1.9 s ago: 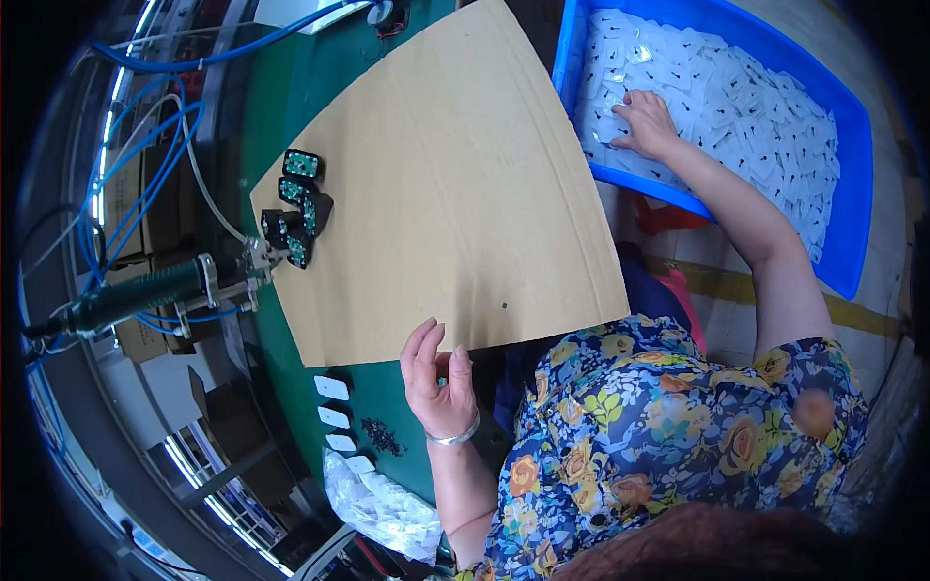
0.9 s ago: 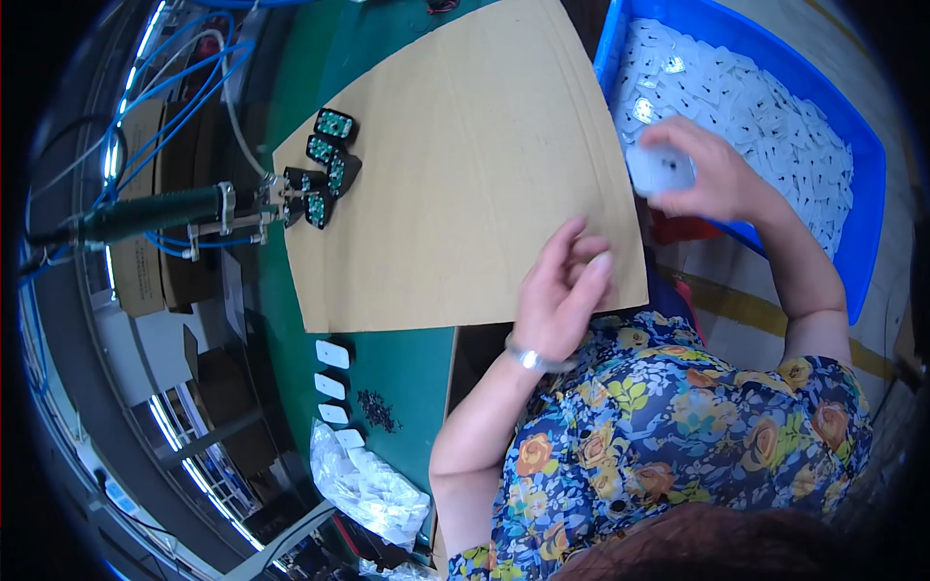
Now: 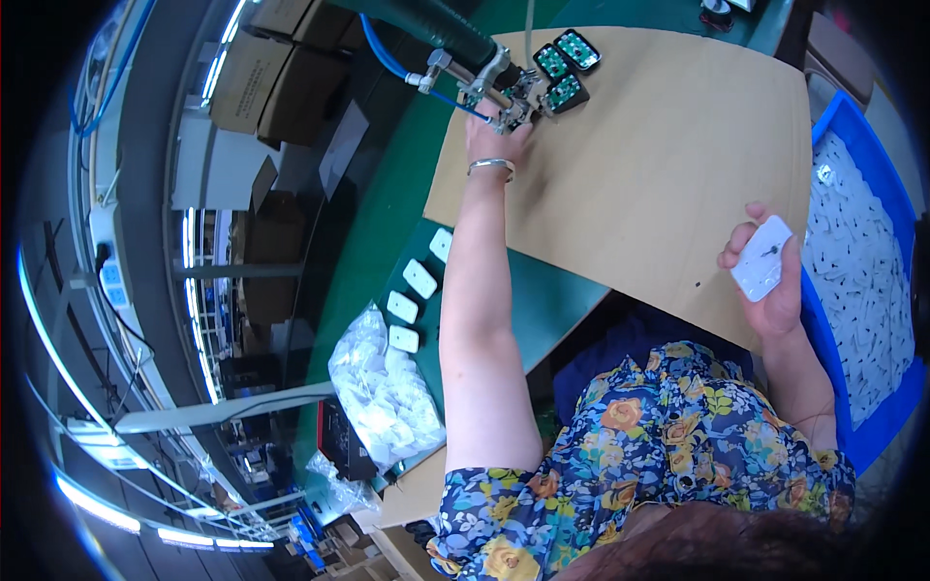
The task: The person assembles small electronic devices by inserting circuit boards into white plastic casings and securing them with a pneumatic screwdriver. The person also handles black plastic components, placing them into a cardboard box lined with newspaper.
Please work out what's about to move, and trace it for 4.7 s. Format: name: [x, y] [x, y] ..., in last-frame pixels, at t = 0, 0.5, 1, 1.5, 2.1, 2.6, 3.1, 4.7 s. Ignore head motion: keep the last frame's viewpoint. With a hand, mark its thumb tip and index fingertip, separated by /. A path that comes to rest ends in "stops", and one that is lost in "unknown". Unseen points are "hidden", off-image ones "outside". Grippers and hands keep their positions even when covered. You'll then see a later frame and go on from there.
white plastic base plate: [761, 257] [714, 278] [696, 276] [681, 267] [663, 294] [622, 292] [621, 303] [622, 299]
black housing with circuit board: [503, 122] [522, 195] [624, 304] [660, 276] [653, 292] [619, 294] [612, 290] [621, 303]
left hand: [524, 124]/[494, 101] [539, 206]/[522, 185] [599, 279]/[621, 257] [684, 287]/[655, 245] [681, 327]/[645, 255] [629, 308]/[606, 258] [624, 306]/[603, 267] [617, 295]/[613, 274]
right hand: [798, 238]/[749, 208] [722, 249]/[679, 216] [733, 225]/[663, 224] [709, 229]/[639, 228] [694, 252]/[641, 238] [643, 305]/[628, 263] [639, 309]/[626, 266] unknown

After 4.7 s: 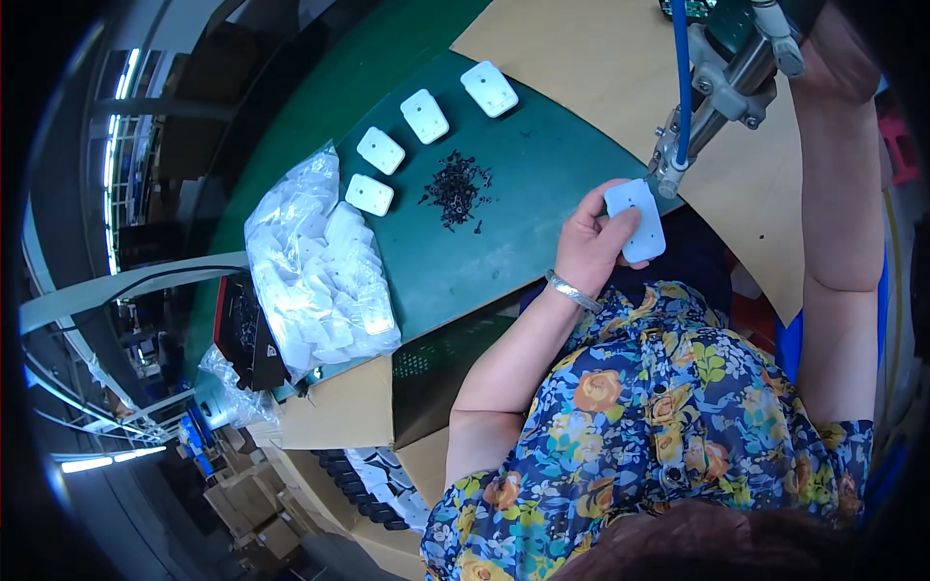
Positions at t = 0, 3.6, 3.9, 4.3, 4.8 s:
white plastic base plate: [635, 219] [582, 182] [562, 145] [572, 150] [572, 150]
black housing with circuit board: [632, 222] [580, 187] [558, 149] stops
green pneumatic screwdriver: hidden hidden [844, 70] [810, 23] outside
left hand: [634, 211]/[629, 188] [577, 180]/[560, 155] [561, 137]/[541, 117] [555, 93]/[532, 55] [558, 5]/outside

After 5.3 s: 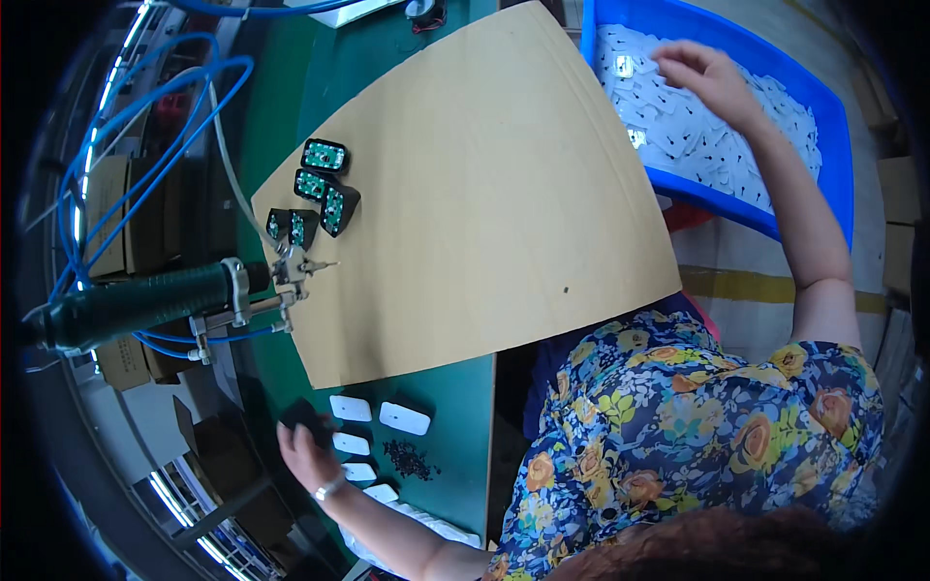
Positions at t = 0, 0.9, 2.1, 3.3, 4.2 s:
black housing with circuit board: [305, 424] [526, 361] [519, 381] [417, 443] [424, 427]
white plastic base plate: hidden hidden [581, 302] [485, 337] hidden
left hand: [300, 422]/[298, 405] [516, 402]/[487, 349] [578, 400]/[560, 313] [494, 368]/[442, 363] [517, 357]/[456, 349]
right hand: [662, 76]/[652, 68] [628, 158]/[634, 121] [595, 310]/[564, 277] [478, 276]/[448, 317] [480, 285]/[449, 321]

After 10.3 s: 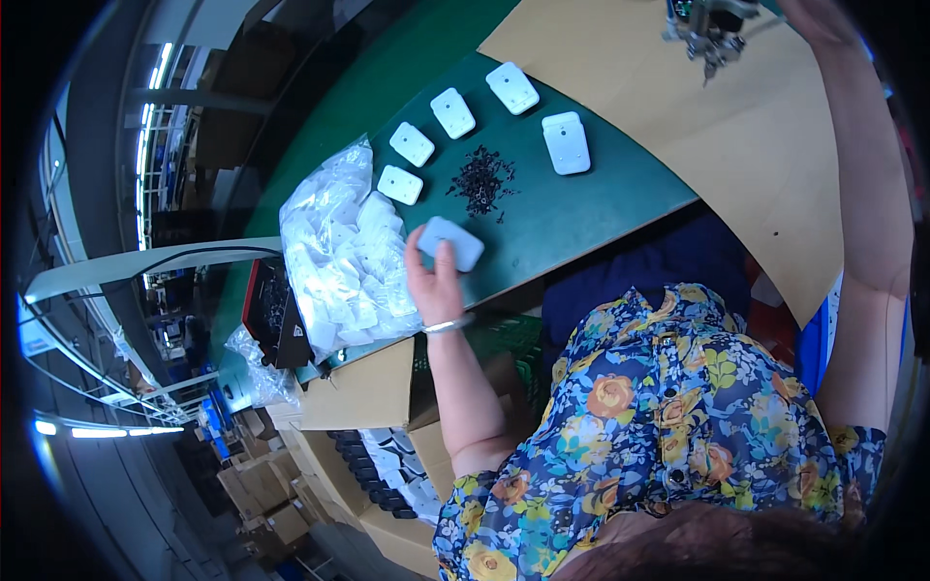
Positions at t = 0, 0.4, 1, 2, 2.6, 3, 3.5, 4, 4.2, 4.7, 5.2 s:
black housing with circuit board: [567, 147] [567, 147] [556, 139] [343, 414] [343, 426] [334, 440] [349, 436] [361, 428] [350, 440] stops
black housing with circuit board: [449, 248] [433, 259] [440, 378] [375, 455] [354, 455] stops
white plastic base plate: [450, 244] [438, 251] [449, 347] hidden hidden hidden hidden hidden hidden hidden hidden
black device with white base: hidden hidden [352, 454] [352, 454] [352, 454] [352, 454] [352, 454] [372, 433] [342, 442] [361, 407] [352, 413]
left hand: [449, 242]/[430, 226] [429, 254]/[413, 243] [433, 347]/[435, 326] [370, 439]/[368, 444] [337, 431]/[344, 427] [333, 437]/[334, 432] [361, 429]/[350, 432] [364, 414]/[359, 429] [350, 428]/[351, 426] [359, 390]/[352, 403] [340, 408]/[339, 415]

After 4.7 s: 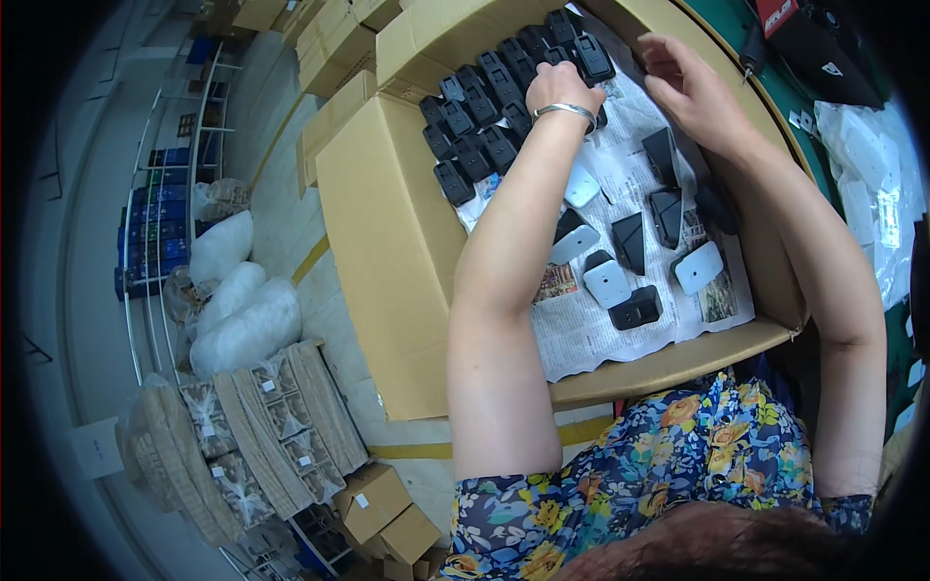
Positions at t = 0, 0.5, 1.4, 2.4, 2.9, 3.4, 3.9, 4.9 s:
black device with white base: [661, 154] [653, 153] [604, 85] [620, 95] stops
black device with white base: [666, 218] [666, 218] [666, 218] [633, 136] [615, 146] [600, 154] [598, 166] [526, 187]
black device with white base: [580, 184] [580, 184] hidden [578, 167] [571, 163] [471, 219] [481, 221] [489, 237]
left hand: [602, 94]/[566, 78] [586, 80]/[558, 71] [634, 82]/[599, 67] [582, 149]/[572, 145] [589, 166]/[557, 154] [483, 221]/[476, 189] [474, 235]/[474, 198] [524, 176]/[512, 166]
right hand: [642, 87]/[642, 44] [652, 170]/[657, 133] [706, 179]/[693, 139] [632, 170]/[628, 112] [619, 166]/[600, 117] [607, 159]/[597, 128] [606, 169]/[592, 137] [544, 203]/[528, 161]

